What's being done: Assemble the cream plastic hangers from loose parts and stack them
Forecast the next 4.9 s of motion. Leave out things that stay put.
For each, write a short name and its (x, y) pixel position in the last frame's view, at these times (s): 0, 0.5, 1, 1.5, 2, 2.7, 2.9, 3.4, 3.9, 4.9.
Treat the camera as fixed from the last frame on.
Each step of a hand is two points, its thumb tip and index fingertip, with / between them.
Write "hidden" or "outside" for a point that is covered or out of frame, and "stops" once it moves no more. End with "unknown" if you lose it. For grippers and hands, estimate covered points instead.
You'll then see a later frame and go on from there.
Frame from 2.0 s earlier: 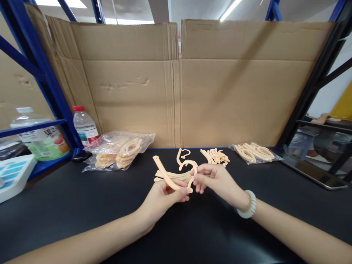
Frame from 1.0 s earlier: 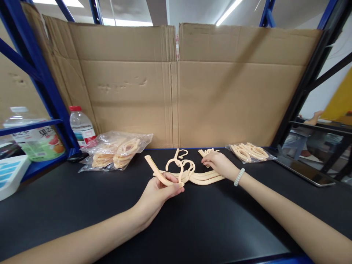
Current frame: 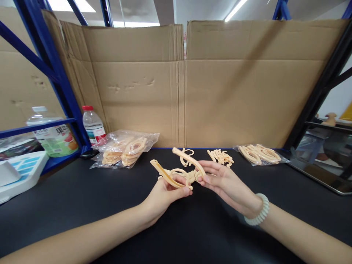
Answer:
cream hanger with hook: (175, 183) (174, 183) (173, 183) (172, 182) (171, 183) (183, 177) (184, 171) (194, 173) stops
cream curved hanger arm: (190, 160) (204, 165) (201, 173) (201, 180) (198, 176) (208, 171) (210, 170) (211, 175) stops
left hand: (193, 190)/(187, 187) (194, 192)/(189, 191) (192, 196)/(191, 194) (189, 196)/(187, 193) (189, 192)/(183, 189) (184, 177)/(180, 175) (172, 168)/(170, 167) (169, 180)/(168, 180) (169, 183)/(168, 187) (173, 184)/(179, 181)
right hand: (202, 177)/(198, 164) (195, 184)/(195, 178) (193, 189)/(190, 187) (195, 191)/(194, 191) (190, 192)/(189, 189) (203, 178)/(204, 174) (212, 174)/(213, 170) (223, 183)/(229, 181) (224, 186)/(228, 186) (213, 188)/(215, 179)

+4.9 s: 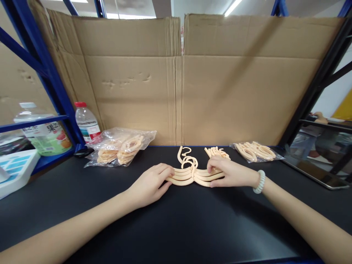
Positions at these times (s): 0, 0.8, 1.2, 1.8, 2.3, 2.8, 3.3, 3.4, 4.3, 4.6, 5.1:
left hand: (169, 182)/(175, 179) (170, 180)/(177, 175) (170, 180)/(176, 176) (169, 182)/(176, 178) (169, 182)/(177, 179) (167, 180)/(173, 182) (167, 181)/(170, 182) (168, 181)/(170, 183) (167, 180)/(169, 182) (167, 181)/(169, 183) (168, 175)/(169, 174)
right hand: (210, 185)/(212, 176) (211, 181)/(212, 176) (211, 181)/(212, 176) (221, 169)/(222, 170) (218, 181)/(216, 171) (218, 169)/(221, 172) (221, 184)/(220, 169) (222, 183)/(222, 170) (224, 178)/(228, 173) (225, 179)/(228, 174) (215, 165)/(220, 165)

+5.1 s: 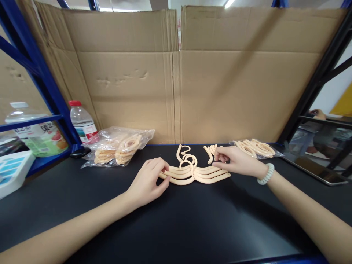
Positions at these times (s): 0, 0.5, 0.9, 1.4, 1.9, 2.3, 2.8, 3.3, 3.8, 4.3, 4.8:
cream curved hanger arm: (178, 153) (179, 152) (175, 154) (173, 152) (174, 175) (167, 169) (168, 170) (169, 171) (172, 175) stops
cream hanger hook: (186, 150) (185, 149) (181, 150) (200, 137) (209, 152) (198, 154) (202, 157) (199, 161) stops
left hand: (167, 175)/(168, 174) (177, 150)/(177, 151) (181, 152)/(180, 148) (172, 155)/(175, 154) (180, 171)/(176, 174) (175, 168)/(169, 169) (179, 172)/(169, 168) (181, 174)/(170, 171) (183, 178)/(174, 177) stops
right hand: (214, 164)/(219, 163) (190, 150)/(187, 150) (179, 151)/(179, 148) (202, 138)/(199, 138) (214, 147)/(212, 148) (197, 167)/(196, 165) (195, 175)/(202, 166) (194, 174)/(192, 176) (192, 172)/(194, 177) (191, 172)/(198, 175) (191, 175)/(198, 177)

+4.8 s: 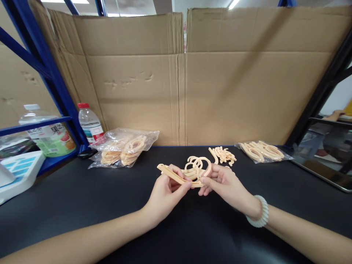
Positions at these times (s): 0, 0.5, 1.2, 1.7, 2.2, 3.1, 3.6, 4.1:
cream hanger hook: (206, 166) (203, 169) (195, 168) (194, 165) (192, 165) (190, 165) (191, 175) hidden
cream curved hanger arm: (215, 155) (215, 155) (215, 156) (218, 150) (204, 156) (209, 165) (212, 170) (210, 172)
left hand: (193, 182)/(183, 180) (195, 182)/(184, 176) (201, 187)/(195, 185) (201, 185)/(194, 182) (198, 187)/(193, 184) (197, 186)/(192, 181) (198, 192)/(192, 189) (200, 197)/(193, 190)
right hand: (198, 178)/(206, 180) (199, 181)/(206, 185) (219, 159)/(214, 163) (220, 152)/(216, 152) (217, 152)/(209, 156) (201, 182)/(197, 176) (199, 188)/(197, 183) (199, 194)/(198, 191)

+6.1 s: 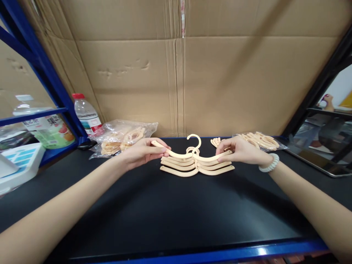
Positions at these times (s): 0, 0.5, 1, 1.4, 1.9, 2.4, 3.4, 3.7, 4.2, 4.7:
cream curved hanger arm: (173, 153) (178, 160) (178, 157) (173, 152) (172, 146) (176, 140) (174, 143) stops
cream hanger hook: (195, 142) (193, 152) (194, 149) (189, 144) (188, 140) (191, 138) (189, 138) stops
cream curved hanger arm: (215, 158) (213, 160) (216, 157) (211, 152) hidden hidden hidden hidden (204, 143) (204, 143)
stack of cream hangers: (196, 164) (198, 169) (198, 164) (192, 157) (191, 149) (194, 146) (192, 148) stops
left hand: (169, 151)/(168, 148) (171, 174)/(170, 174) (198, 203)/(197, 169) (194, 187)/(189, 160) (192, 171)/(189, 152) (196, 165)/(191, 148) (178, 154)/(178, 146) (176, 159)/(180, 149) (173, 165)/(178, 155) (172, 165)/(177, 157)
right hand: (217, 161)/(219, 159) (225, 177)/(226, 173) (205, 182)/(203, 161) (202, 169)/(196, 155) (200, 158)/(195, 147) (202, 153)/(197, 144) (205, 153)/(198, 147) (208, 153)/(200, 147) (217, 155)/(210, 151) (216, 154)/(211, 156)

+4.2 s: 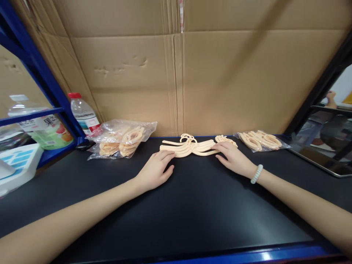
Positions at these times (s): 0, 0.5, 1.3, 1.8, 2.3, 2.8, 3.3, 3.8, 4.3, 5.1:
small cream hook clip: hidden hidden (232, 142) (230, 142) (231, 140) (233, 134) (225, 138) (229, 142) (227, 143) (224, 149)
left hand: (172, 166)/(177, 156) (171, 167)/(177, 158) (171, 166)/(174, 156) (171, 165)/(175, 156) (171, 160)/(174, 163) (171, 160)/(172, 160) (172, 160)/(175, 158) (170, 159)/(172, 159) stops
right hand: (217, 156)/(210, 151) (216, 155)/(211, 156) (233, 140)/(228, 139) (230, 142)/(224, 138) (230, 139)/(226, 140) (242, 128)/(237, 130) (221, 150)/(224, 134) (222, 148)/(225, 147) (222, 148)/(226, 153) (217, 154)/(223, 157)

